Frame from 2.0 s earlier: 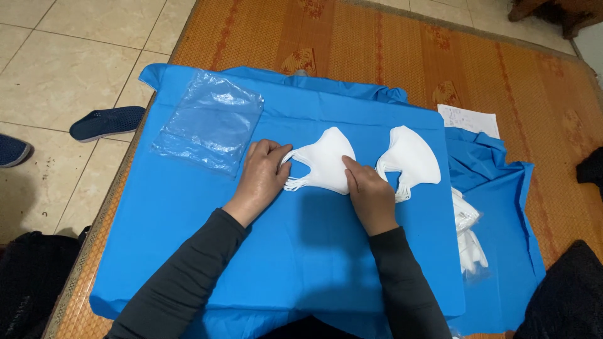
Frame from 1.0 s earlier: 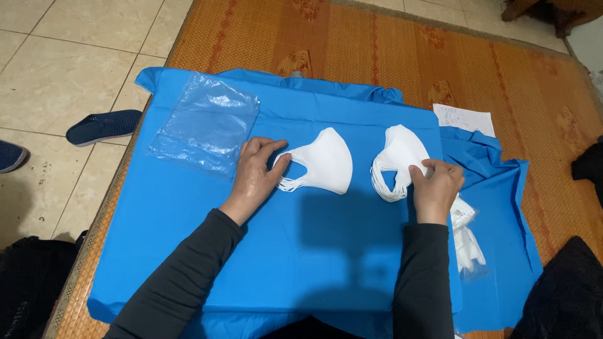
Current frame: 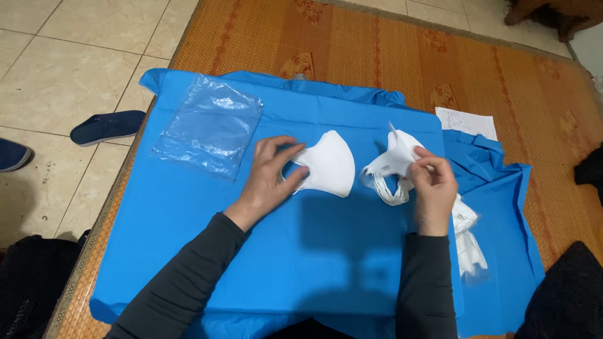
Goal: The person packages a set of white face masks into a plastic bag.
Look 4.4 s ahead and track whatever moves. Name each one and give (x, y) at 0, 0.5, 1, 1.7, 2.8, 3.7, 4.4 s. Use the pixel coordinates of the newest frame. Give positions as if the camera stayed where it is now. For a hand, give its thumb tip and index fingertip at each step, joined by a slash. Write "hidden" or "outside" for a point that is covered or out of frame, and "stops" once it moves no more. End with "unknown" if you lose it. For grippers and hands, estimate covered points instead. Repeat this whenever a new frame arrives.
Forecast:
white face mask: (398, 157) (338, 157) (329, 162) stops
left hand: (306, 172)/(302, 147) (301, 164)/(307, 152) (290, 160)/(292, 145) (291, 168)/(291, 146) (293, 162)/(294, 146) (297, 165)/(292, 143) (300, 167)/(296, 143)
right hand: (411, 166)/(416, 165) (357, 174)/(359, 167) (347, 176)/(349, 160) (354, 178)/(355, 162) (415, 174)/(439, 157) (415, 174)/(430, 161) (437, 161)/(440, 158)

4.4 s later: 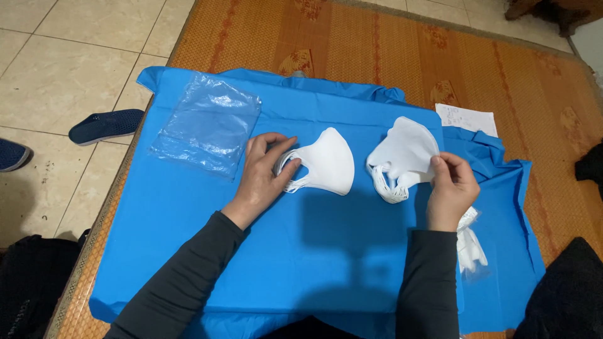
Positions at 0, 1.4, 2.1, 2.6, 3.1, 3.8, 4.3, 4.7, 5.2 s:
white face mask: (407, 152) (328, 160) (328, 161) (328, 161) (328, 161) (328, 161) hidden hidden hidden
white face mask: hidden (408, 156) (408, 156) (408, 156) (406, 155) (370, 165) (340, 156) (333, 159) (328, 161)
left hand: (299, 165)/(295, 141) (291, 164)/(295, 145) (294, 161)/(285, 141) (294, 161)/(285, 142) (294, 163)/(286, 142) (326, 197)/(321, 151) (295, 158)/(298, 143) (292, 159)/(293, 143) (286, 165)/(292, 146)
right hand: (437, 158)/(440, 156) (347, 176)/(340, 163) (421, 166)/(430, 153) (413, 172)/(428, 160) (412, 171)/(419, 168) (386, 174)/(392, 169) (359, 172)/(356, 162) (349, 173)/(350, 155) (343, 176)/(347, 159)

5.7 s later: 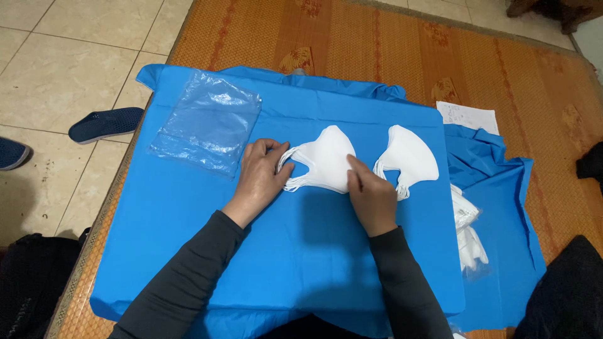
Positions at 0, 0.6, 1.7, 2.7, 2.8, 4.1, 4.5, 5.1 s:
white face mask: (412, 154) (412, 154) (347, 158) (331, 157) stops
left hand: (289, 166)/(287, 146) (294, 158)/(282, 139) (323, 189)/(317, 158) (292, 163)/(291, 142) (294, 166)/(291, 143) (296, 160)/(285, 139) stops
right hand: (352, 171)/(351, 156) (417, 170)/(434, 160) (372, 171)/(377, 148) (348, 168)/(352, 151) (347, 168)/(350, 151) (413, 170)/(434, 155) (412, 171)/(431, 157) (412, 170)/(422, 165)

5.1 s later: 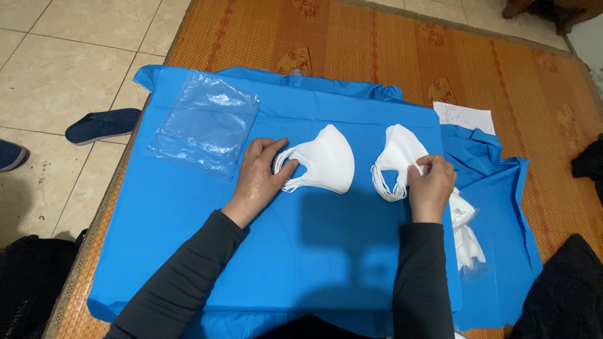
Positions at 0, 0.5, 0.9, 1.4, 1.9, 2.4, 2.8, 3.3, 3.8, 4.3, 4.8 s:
white face mask: (405, 153) (407, 152) (354, 157) (333, 156) (329, 160) (327, 159) (328, 159) (328, 159) (328, 159) (328, 159) hidden
white face mask: hidden hidden (409, 154) (409, 154) (409, 154) (409, 154) (409, 154) (409, 154) (405, 153) (393, 151) (348, 153)
left hand: (295, 163)/(285, 140) (298, 165)/(289, 140) (318, 183)/(312, 143) (291, 156)/(293, 139) (298, 168)/(292, 143) (282, 163)/(290, 147) (294, 166)/(288, 143) (282, 162)/(279, 154) (284, 164)/(281, 149) (304, 170)/(296, 150) (304, 167)/(310, 145)
right hand: (410, 171)/(420, 165) (427, 160)/(432, 154) (383, 169)/(383, 160) (353, 171)/(367, 145) (347, 172)/(348, 153) (345, 172)/(344, 158) (408, 160)/(415, 146) (411, 172)/(431, 154) (411, 171)/(423, 161) (410, 165)/(418, 162) (363, 173)/(368, 163)

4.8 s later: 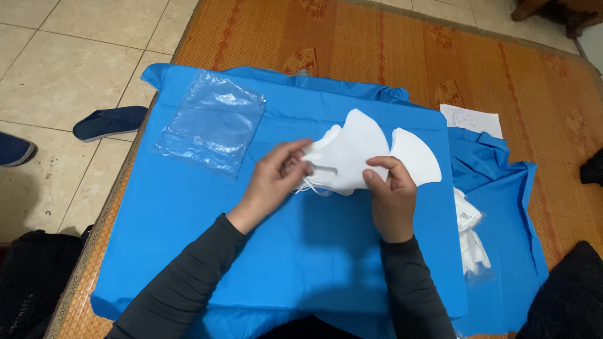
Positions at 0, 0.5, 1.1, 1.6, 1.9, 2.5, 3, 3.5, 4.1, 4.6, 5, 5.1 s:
white face mask: (352, 153) (330, 159) (329, 159) (329, 160) (329, 162) (329, 162) (329, 162) (329, 162) (329, 162) hidden hidden hidden
white face mask: (416, 155) (416, 155) (416, 155) (416, 155) (416, 155) (416, 155) (407, 156) (407, 155) (367, 148) (333, 154) (330, 159) (330, 159)
left hand: (308, 167)/(314, 145) (295, 160)/(296, 141) (284, 162)/(292, 146) (295, 166)/(293, 144) (295, 161)/(291, 142) (293, 160)/(290, 142) (293, 160)/(290, 143) (295, 162)/(291, 143) (322, 182)/(317, 137) (294, 158)/(296, 139) (297, 168)/(293, 143) (296, 168)/(293, 143)
right hand: (367, 174)/(371, 164) (349, 171)/(350, 156) (347, 172)/(346, 160) (354, 171)/(352, 158) (410, 161)/(414, 148) (415, 173)/(438, 155) (414, 172)/(422, 168) (419, 170)/(423, 162) (401, 166)/(402, 156) (357, 175)/(362, 150) (352, 178)/(348, 158) (352, 178)/(348, 158)

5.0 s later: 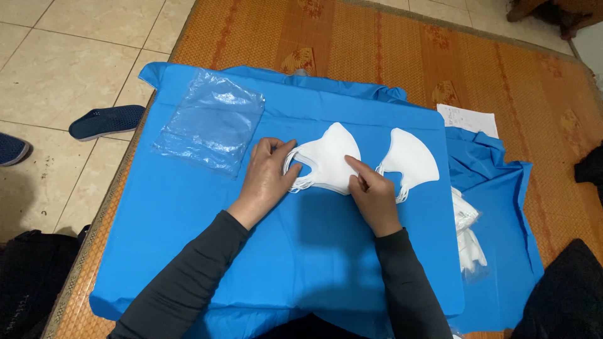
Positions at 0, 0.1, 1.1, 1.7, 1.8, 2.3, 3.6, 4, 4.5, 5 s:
white face mask: (413, 156) (413, 156) (413, 156) (408, 155) (408, 155) (398, 158) (332, 157) stops
left hand: (297, 167)/(293, 142) (296, 167)/(293, 142) (297, 158)/(286, 135) (295, 159)/(287, 136) (295, 159)/(287, 136) (310, 170)/(304, 139) (295, 165)/(294, 141) (291, 165)/(293, 144) (297, 160)/(287, 139) (296, 159)/(287, 139)
right hand: (352, 177)/(349, 156) (352, 177)/(348, 156) (417, 170)/(438, 154) (415, 170)/(422, 169) (415, 171)/(421, 169) (416, 165)/(421, 163) (345, 175)/(349, 158) (355, 173)/(358, 158) (420, 172)/(437, 160) (417, 171)/(426, 169)

